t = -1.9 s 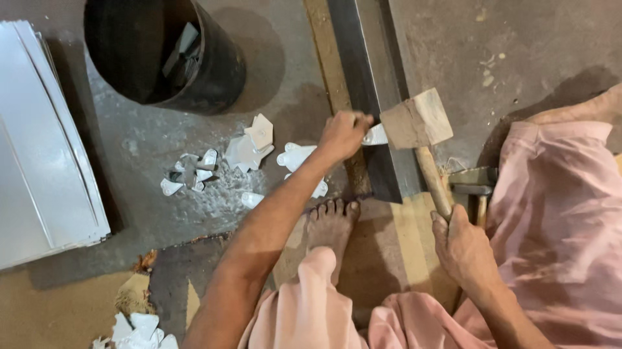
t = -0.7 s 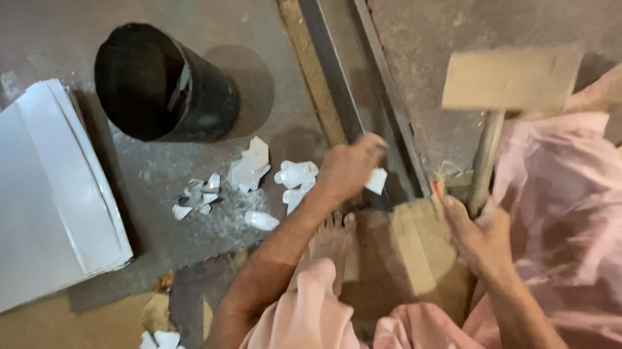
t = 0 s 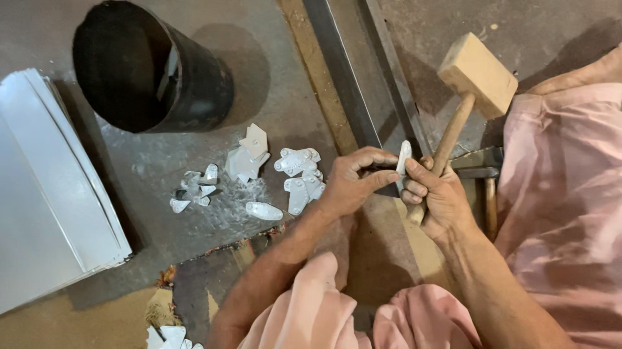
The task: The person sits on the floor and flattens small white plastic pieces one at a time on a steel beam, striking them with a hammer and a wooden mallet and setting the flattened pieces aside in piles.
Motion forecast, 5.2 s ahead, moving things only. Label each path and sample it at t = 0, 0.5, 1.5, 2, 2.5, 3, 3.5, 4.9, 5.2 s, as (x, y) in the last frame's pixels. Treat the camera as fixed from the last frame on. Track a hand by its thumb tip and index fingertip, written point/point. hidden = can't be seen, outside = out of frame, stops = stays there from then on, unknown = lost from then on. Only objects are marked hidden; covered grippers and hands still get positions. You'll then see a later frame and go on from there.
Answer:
wooden mallet: (471, 92) (507, 82) (436, 132) (439, 129) (424, 133) (425, 131) (467, 128) (422, 94) (408, 108)
small white oval piece: (403, 158) (371, 131) (177, 189) (178, 166) stops
small white oval piece: (263, 210) (263, 210) (263, 210) (266, 215) (346, 197) (383, 161) (379, 115) (378, 119) (370, 123)
left hand: (395, 179)/(398, 164) (366, 134)/(362, 126) (189, 199)/(177, 187) (268, 221)/(265, 205) (349, 209)/(349, 202) (368, 167)/(375, 161) (367, 119)/(374, 109) (370, 118)/(373, 106) (369, 122)/(372, 115)
right hand: (412, 160)/(427, 164) (490, 186)/(479, 196) (453, 200)/(461, 226) (453, 200)/(459, 221) (408, 209)/(407, 175) (420, 189)/(435, 157) (477, 218)/(489, 220) (447, 188)/(465, 188) (438, 191)/(454, 192)

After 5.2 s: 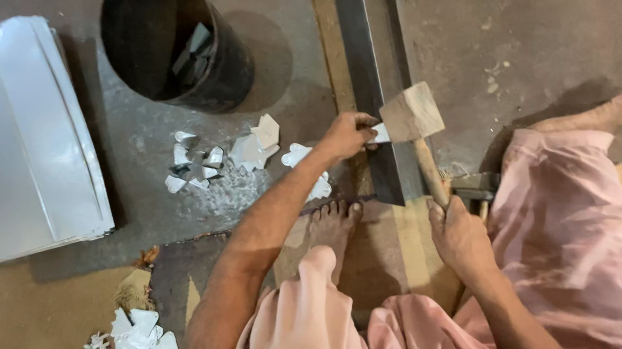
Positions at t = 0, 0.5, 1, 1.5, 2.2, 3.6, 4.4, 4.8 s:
wooden mallet: (415, 126) (417, 126) (558, 117) (430, 124) (431, 118) (441, 153) (505, 175) (437, 139)
small white oval piece: (380, 134) (381, 133) (382, 132) (376, 135) (383, 224) (223, 154) hidden hidden
left hand: (375, 133)/(377, 128) (369, 110)/(364, 96) (364, 111)/(360, 100) (366, 112)/(363, 100) (412, 167)/(406, 158) (247, 159)/(248, 150) (298, 165)/(295, 150) (304, 164)/(297, 157)
right hand: (432, 207)/(446, 211) (430, 209)/(440, 210) (478, 196)/(457, 209) (445, 196)/(442, 207) (390, 216)/(400, 211) (449, 220)/(448, 242) (452, 192)/(449, 193) (435, 216)/(434, 226)

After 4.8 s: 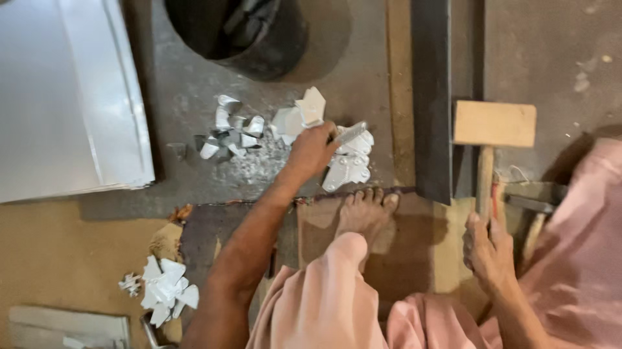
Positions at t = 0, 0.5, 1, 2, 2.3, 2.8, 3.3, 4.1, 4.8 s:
wooden mallet: (492, 138) (592, 144) (531, 137) (602, 110) (477, 116) (468, 128) (477, 124) outside (499, 109)
small white oval piece: (350, 134) (444, 113) (446, 112) (444, 116) (430, 120) (423, 121) (430, 119) (425, 120) (431, 225)
left hand: (340, 146)/(335, 137) (424, 118)/(432, 109) (427, 116)/(435, 105) (426, 120)/(434, 110) (425, 122)/(431, 114) (421, 114)/(425, 106) (422, 93)/(418, 78) (411, 95)/(409, 86) (484, 185)/(490, 165)
right hand: (473, 220)/(468, 230) (533, 238)/(522, 249) (516, 236)/(520, 239) (511, 215)/(515, 219) (488, 211)/(503, 215) (469, 220)/(486, 221) (471, 218)/(481, 219) (546, 190)/(513, 204) (439, 217)/(446, 209)

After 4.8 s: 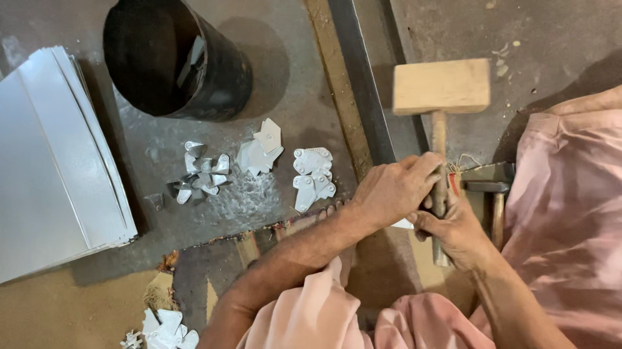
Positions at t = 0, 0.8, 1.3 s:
wooden mallet: (440, 103) (596, 121) (458, 154)
small white oval piece: (403, 223) (384, 132) (324, 153)
left hand: (439, 175)/(440, 156) (378, 138)/(381, 137) (325, 163)/(323, 156)
right hand: (411, 213)/(417, 204) (530, 204)/(508, 215) (468, 223)/(470, 249)

